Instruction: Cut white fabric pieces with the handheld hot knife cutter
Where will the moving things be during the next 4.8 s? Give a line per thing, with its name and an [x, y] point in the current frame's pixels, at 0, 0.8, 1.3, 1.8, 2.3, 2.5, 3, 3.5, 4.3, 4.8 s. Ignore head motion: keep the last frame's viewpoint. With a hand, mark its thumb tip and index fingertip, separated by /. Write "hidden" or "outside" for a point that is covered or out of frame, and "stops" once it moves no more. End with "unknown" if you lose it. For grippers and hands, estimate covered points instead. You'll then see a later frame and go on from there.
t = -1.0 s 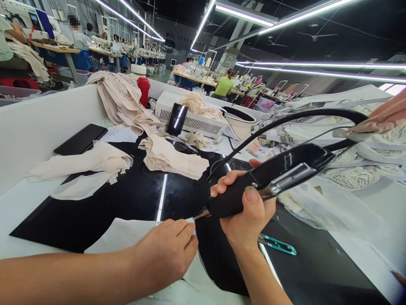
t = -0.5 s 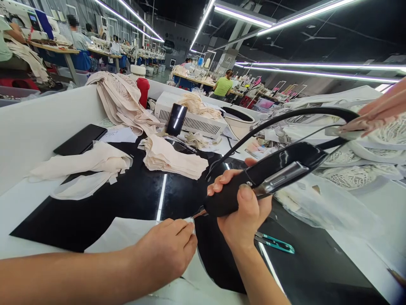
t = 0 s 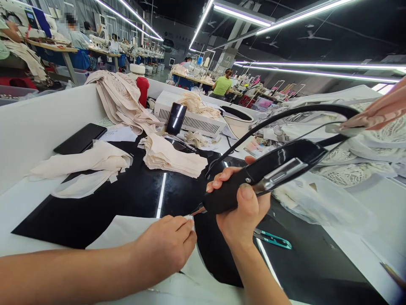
black handheld hot knife cutter: [263, 175] [327, 217] [324, 218] [333, 228] [328, 228] [331, 229] [317, 212] [290, 202] [301, 217] [321, 224]
white fabric piece: [135, 235] [136, 217] [136, 217] [136, 217] [139, 215] stops
left hand: [188, 236]/[191, 233] [195, 257]/[200, 245] [194, 254]/[195, 244] [194, 254]/[195, 243] [189, 247]/[191, 244] [184, 245]/[186, 243] [185, 247]/[184, 243] [185, 245]/[183, 242] [185, 242]/[184, 243] [184, 244]/[187, 243]
right hand: [239, 178]/[247, 161] [287, 217]/[293, 192] [281, 216]/[288, 193] [286, 225]/[291, 198] [283, 226]/[288, 202] [283, 227]/[286, 208] [279, 212]/[285, 189] [253, 198]/[264, 184] [261, 214]/[269, 193] [276, 219]/[283, 201]

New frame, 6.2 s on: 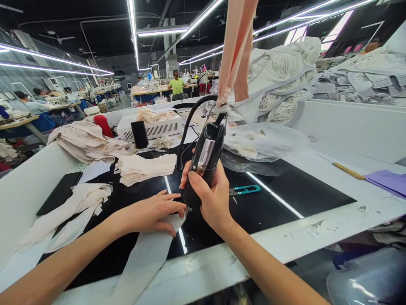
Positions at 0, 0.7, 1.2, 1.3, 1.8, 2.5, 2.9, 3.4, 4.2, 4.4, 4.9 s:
black handheld hot knife cutter: [204, 163] [198, 169] [191, 172] [190, 172] [199, 164] [204, 179] [208, 176] [178, 153] [180, 159] [186, 159] [183, 161]
left hand: [176, 236]/[182, 222] [175, 239]/[184, 219] [172, 244]/[191, 212] [172, 244]/[192, 211] [160, 231]/[164, 232] [160, 211]/[168, 212] [158, 216]/[166, 214] [159, 218]/[167, 215] [158, 218]/[166, 219] [158, 219]/[165, 220] [162, 225]/[166, 225]
right hand: [185, 171]/[192, 166] [177, 178]/[182, 171] [170, 186]/[175, 180] [169, 185]/[174, 179] [174, 179]/[186, 170] [181, 194]/[189, 180] [187, 195]/[192, 171] [159, 162]/[172, 153] [161, 169]/[173, 157] [165, 167]/[177, 157] [163, 169]/[174, 163]

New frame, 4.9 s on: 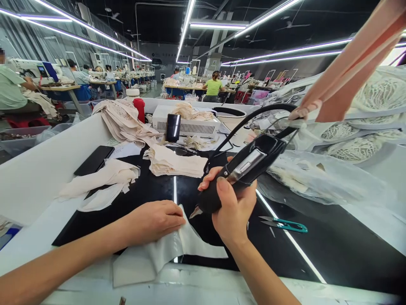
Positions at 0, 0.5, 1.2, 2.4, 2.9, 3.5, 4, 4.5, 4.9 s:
black handheld hot knife cutter: [241, 174] [234, 174] [243, 180] [297, 211] [272, 200] [256, 191] [265, 183] [306, 164] [306, 164]
white fabric piece: [166, 247] [165, 247] [166, 254] [169, 231] [169, 230] [169, 226] [191, 243] [182, 222] [179, 159]
left hand: [182, 225]/[184, 226] [181, 226]/[184, 226] [183, 237]/[185, 238] [194, 248]/[196, 250] [187, 246]/[196, 248] [191, 247]/[197, 245] [190, 235]/[194, 232] [191, 184]/[192, 186] [174, 137]/[172, 135]
right hand: [213, 174]/[225, 171] [209, 176]/[220, 174] [212, 181]/[223, 177] [249, 206]/[260, 202] [232, 197]/[245, 192] [220, 189]/[233, 185] [228, 185]/[235, 177] [191, 223]/[187, 204] [199, 162]/[193, 162]

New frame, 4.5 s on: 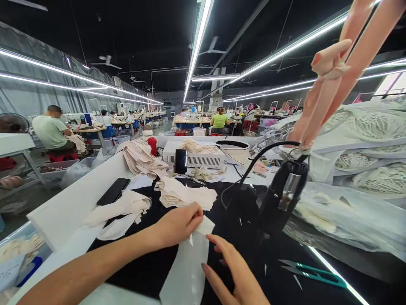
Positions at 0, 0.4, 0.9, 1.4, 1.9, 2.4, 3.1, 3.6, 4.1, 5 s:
white fabric piece: [190, 261] [186, 191] stops
white fabric piece: hidden hidden hidden [125, 207] [129, 204] [128, 206] [153, 234] [160, 249] [161, 249] [187, 244]
left hand: [199, 218]/[201, 221] [181, 170]/[180, 168] [175, 184]/[172, 181] [133, 196]/[129, 197] [136, 196]/[133, 197] [138, 190]/[133, 195] [171, 203]/[162, 221] [178, 229]/[168, 232] [176, 222]/[170, 232] [197, 295]/[195, 270]
right hand: [202, 265]/[197, 241] [206, 194]/[201, 194] [200, 188]/[201, 184] [191, 203]/[187, 202] [176, 222]/[171, 225] [168, 234]/[164, 235] [164, 236]/[157, 227] [167, 240]/[162, 244] [156, 269]/[172, 271] [219, 227]/[201, 218]

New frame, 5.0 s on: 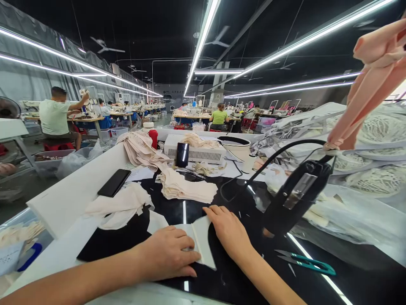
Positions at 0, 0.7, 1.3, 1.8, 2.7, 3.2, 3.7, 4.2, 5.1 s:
black handheld hot knife cutter: [297, 197] [297, 197] [293, 195] [283, 210] [273, 220] [274, 221] [275, 221] [278, 221] [287, 219]
left hand: [197, 279]/[195, 257] [191, 272]/[195, 262] [201, 269]/[196, 277] [202, 269]/[198, 276] [198, 269]/[203, 278] [202, 262]/[202, 266] [198, 256]/[203, 269] [196, 267]/[205, 273] [194, 266]/[204, 273]
right hand: [218, 218]/[200, 210] [218, 236]/[197, 228] [268, 201]/[282, 186] [244, 206]/[256, 192] [233, 229]/[241, 207] [231, 227]/[241, 208] [231, 228]/[241, 208] [231, 227]/[241, 208] [236, 219]/[247, 204]

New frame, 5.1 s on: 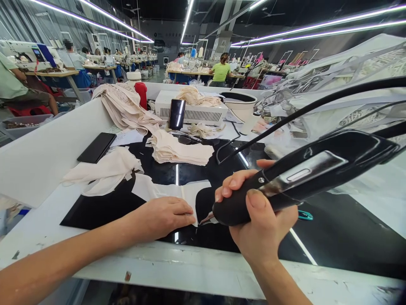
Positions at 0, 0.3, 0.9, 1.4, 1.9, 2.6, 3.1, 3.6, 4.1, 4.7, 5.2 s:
black handheld hot knife cutter: [299, 178] [284, 177] [277, 177] [330, 177] [333, 182] [326, 189] [326, 188] [329, 186] [329, 193] [336, 194] [338, 192]
white fabric piece: [174, 192] [174, 192] [174, 192] [167, 206] [162, 208] stops
left hand: [187, 219]/[196, 224] [187, 220]/[197, 224] [186, 221]/[196, 224] [174, 230]/[192, 243] [213, 233]/[217, 231] [211, 232]/[215, 233] [210, 229]/[212, 232] [208, 229]/[211, 230] [209, 230]/[212, 229] [194, 225]/[203, 231] [196, 231]/[203, 233]
right hand: [246, 182]/[259, 164] [237, 184]/[251, 165] [227, 181]/[245, 167] [264, 182]/[283, 176] [282, 186]/[294, 181] [282, 196]/[287, 184] [281, 195]/[286, 185] [277, 190]/[287, 181] [276, 197]/[288, 188] [276, 198]/[294, 189] [273, 195]/[297, 182]

